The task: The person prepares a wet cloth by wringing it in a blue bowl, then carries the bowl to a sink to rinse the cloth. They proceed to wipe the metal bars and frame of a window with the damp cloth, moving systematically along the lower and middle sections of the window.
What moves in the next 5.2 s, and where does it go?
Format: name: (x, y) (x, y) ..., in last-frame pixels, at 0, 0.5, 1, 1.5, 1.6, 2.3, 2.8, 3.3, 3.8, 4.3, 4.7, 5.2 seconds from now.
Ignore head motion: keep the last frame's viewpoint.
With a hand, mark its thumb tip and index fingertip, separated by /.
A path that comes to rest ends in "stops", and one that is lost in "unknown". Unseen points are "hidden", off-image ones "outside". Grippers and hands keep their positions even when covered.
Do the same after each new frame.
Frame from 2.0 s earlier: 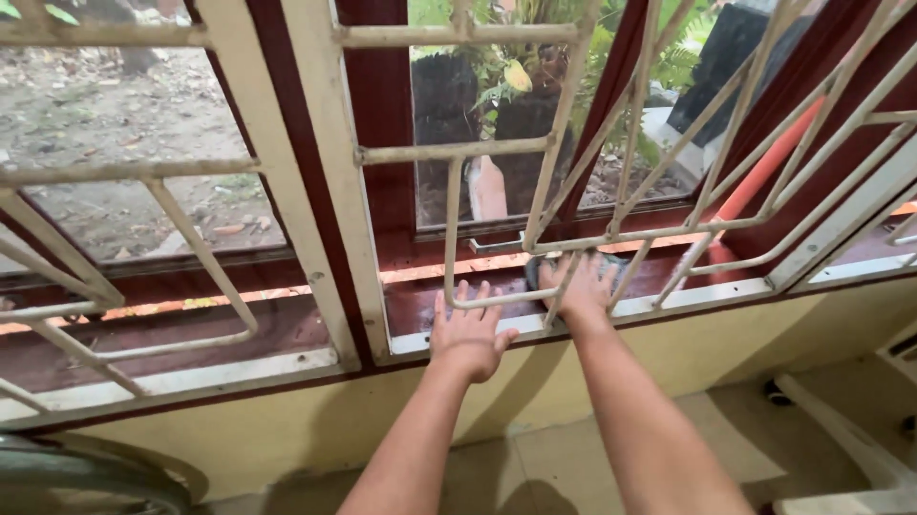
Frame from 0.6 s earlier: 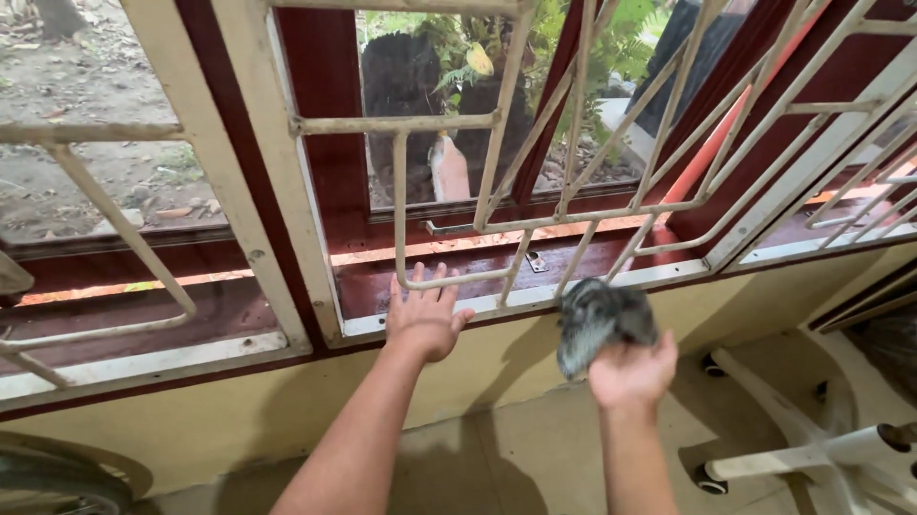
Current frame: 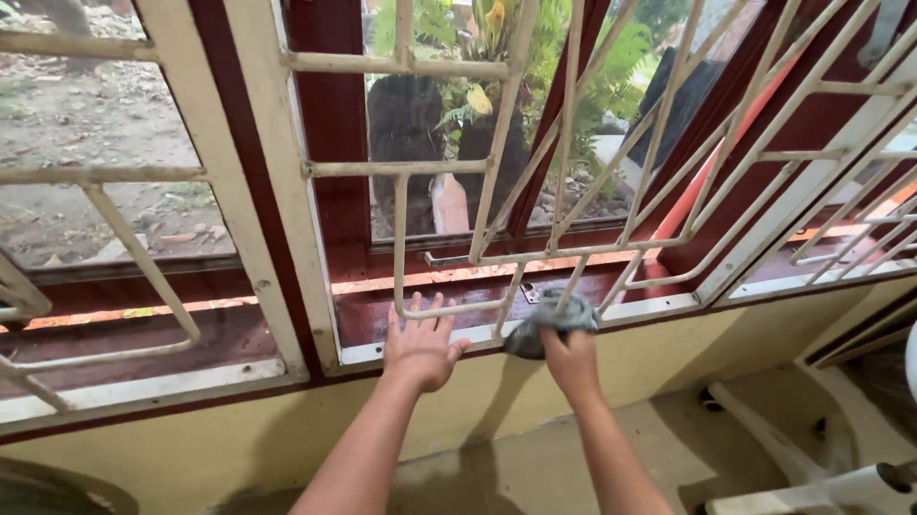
gray cleaning cloth: (552, 320) (537, 317) (538, 317) (531, 336) (519, 308) (497, 312) (485, 307) (479, 322) (514, 339) (459, 320) (398, 216) (411, 309)
left hand: (469, 341)/(451, 309) (467, 343)/(450, 310) (465, 339)/(449, 306) (469, 343)/(452, 310) (469, 343)/(451, 311) (468, 344)/(451, 321) (464, 343)/(452, 317) (467, 345)/(450, 321) (468, 340)/(452, 312) (415, 332)/(394, 281) (385, 266)/(367, 223) (321, 324)/(330, 278)
right hand: (546, 310)/(546, 298) (543, 285)/(547, 286) (534, 298)/(538, 304) (476, 362)/(505, 353) (465, 354)/(497, 340) (532, 267)/(509, 265) (481, 265)/(492, 285) (478, 279)/(486, 299) (461, 381)/(464, 343) (412, 322)/(443, 324) (390, 208)/(381, 253) (386, 328)/(396, 292)

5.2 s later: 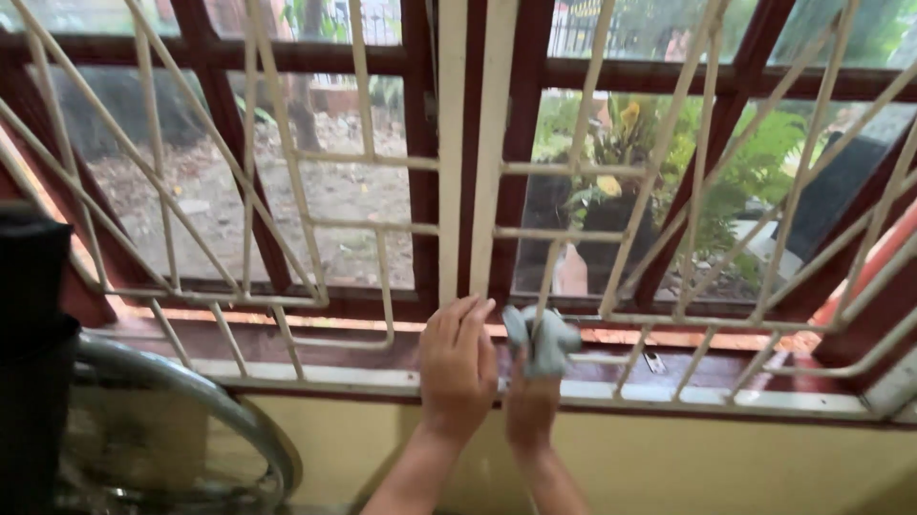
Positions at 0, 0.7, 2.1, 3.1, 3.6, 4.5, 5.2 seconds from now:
gray cleaning cloth: (542, 340) (492, 355) (548, 289) (549, 260) (574, 311) (619, 334) (662, 362)
left hand: (483, 331)/(492, 300) (486, 289)/(475, 247) (514, 268)/(536, 222) (572, 187)/(572, 193) (586, 202)/(574, 212) (611, 262)/(587, 217) (622, 270)/(607, 240)
right hand: (520, 352)/(530, 325) (463, 370)/(458, 345) (521, 236)/(558, 248) (534, 263)/(524, 245) (569, 329)/(570, 306) (600, 334)/(603, 335) (663, 374)/(672, 357)

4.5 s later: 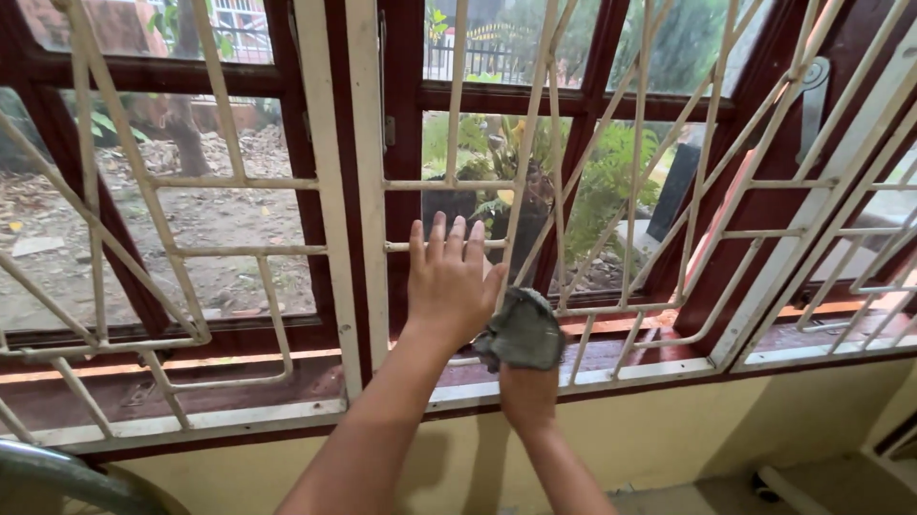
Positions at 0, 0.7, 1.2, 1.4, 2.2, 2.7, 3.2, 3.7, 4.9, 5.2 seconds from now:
gray cleaning cloth: (521, 333) (561, 353) (531, 250) (530, 276) (526, 263) (537, 321) (538, 311) (550, 257) (577, 249) (569, 207)
left hand: (505, 267)/(480, 227) (517, 274)/(501, 247) (507, 258)/(502, 245) (504, 260)/(505, 246) (501, 274)/(506, 240) (498, 302)/(509, 243) (481, 296)/(507, 238) (481, 298)/(505, 239) (487, 291)/(509, 242) (486, 296)/(510, 246)
right hand: (505, 336)/(508, 336) (562, 364)/(568, 347) (526, 204)/(505, 240) (511, 264)/(503, 296) (505, 267)/(498, 270) (507, 322)/(504, 328) (520, 329)/(528, 351) (519, 261)/(512, 292) (520, 240)/(538, 245) (539, 179)/(551, 192)

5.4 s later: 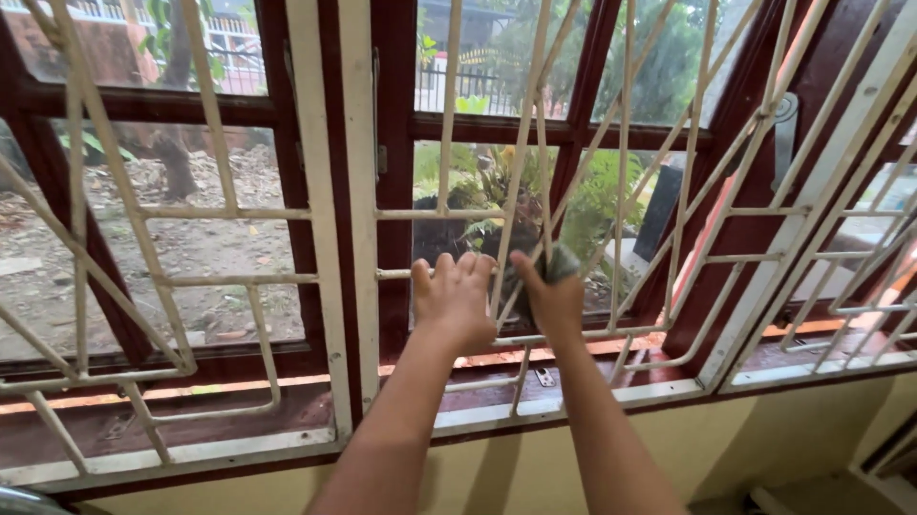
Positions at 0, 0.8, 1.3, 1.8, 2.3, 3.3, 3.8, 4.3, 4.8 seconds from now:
gray cleaning cloth: (545, 275) (629, 322) (581, 355) (619, 399) (765, 365) (693, 339) (688, 315) (656, 322) (695, 285)
left hand: (468, 320)/(488, 272) (495, 311)/(504, 267) (542, 346)/(542, 332) (587, 370)/(574, 367) (621, 327)/(646, 313) (762, 348)/(744, 354) (756, 353)/(749, 364) (721, 328)/(716, 340) (717, 305)/(724, 322)
right hand: (505, 255)/(521, 270) (672, 298)/(658, 300) (557, 371)/(564, 334) (626, 380)/(630, 376) (800, 394)/(815, 390) (697, 332)/(702, 343) (706, 312)/(690, 307) (688, 326)/(674, 327) (683, 315)/(704, 273)

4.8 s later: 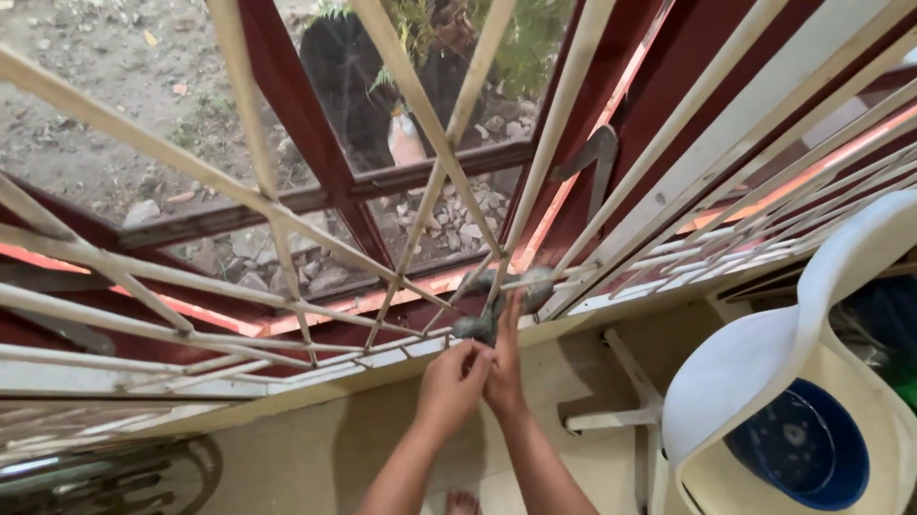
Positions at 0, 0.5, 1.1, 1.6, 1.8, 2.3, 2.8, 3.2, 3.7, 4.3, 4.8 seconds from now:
gray cleaning cloth: (502, 303) (513, 287) (560, 285) (546, 280) (557, 290) (543, 304) (562, 280) (521, 284) (519, 290) (498, 309) (473, 296)
left hand: (488, 356)/(494, 365) (478, 335)/(481, 329) (507, 340)/(515, 333) (527, 333)/(535, 326) (526, 333)/(531, 324) (513, 319)/(522, 317) (477, 330)/(487, 328) (469, 334)/(481, 332) (486, 315)/(491, 301) (466, 306)/(477, 303) (419, 325)/(441, 323)
right hand: (480, 336)/(512, 292) (566, 276)/(522, 269) (545, 308)/(560, 253) (547, 294)/(563, 256) (558, 305)/(568, 265) (520, 326)/(565, 273) (577, 269)/(588, 242) (533, 279)/(531, 263) (556, 247)/(518, 256) (495, 306)/(493, 299) (451, 268)/(480, 286)

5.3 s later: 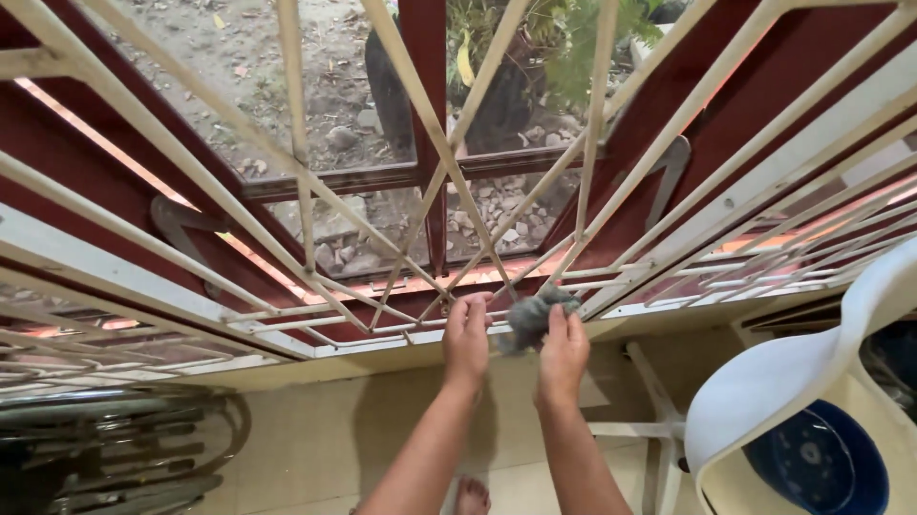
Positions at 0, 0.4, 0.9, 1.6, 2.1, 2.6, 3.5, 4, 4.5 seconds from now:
gray cleaning cloth: (536, 316) (535, 277) (524, 275) (492, 261) (497, 280) (486, 303) (513, 305) (454, 299) (456, 289)
left hand: (482, 299)/(493, 298) (469, 295)/(486, 291) (502, 331)/(487, 300) (457, 321)/(447, 306) (472, 328)/(461, 308) (471, 331)/(453, 321) (474, 322)/(474, 321) (423, 311)/(416, 308) (436, 315)/(432, 305)
right hand: (559, 305)/(551, 300) (500, 280)/(519, 272) (521, 278)/(526, 269) (489, 290)/(493, 276) (524, 294)/(492, 259) (442, 273)/(445, 305) (536, 304)/(542, 291) (471, 288)/(463, 282) (474, 282)/(462, 284)

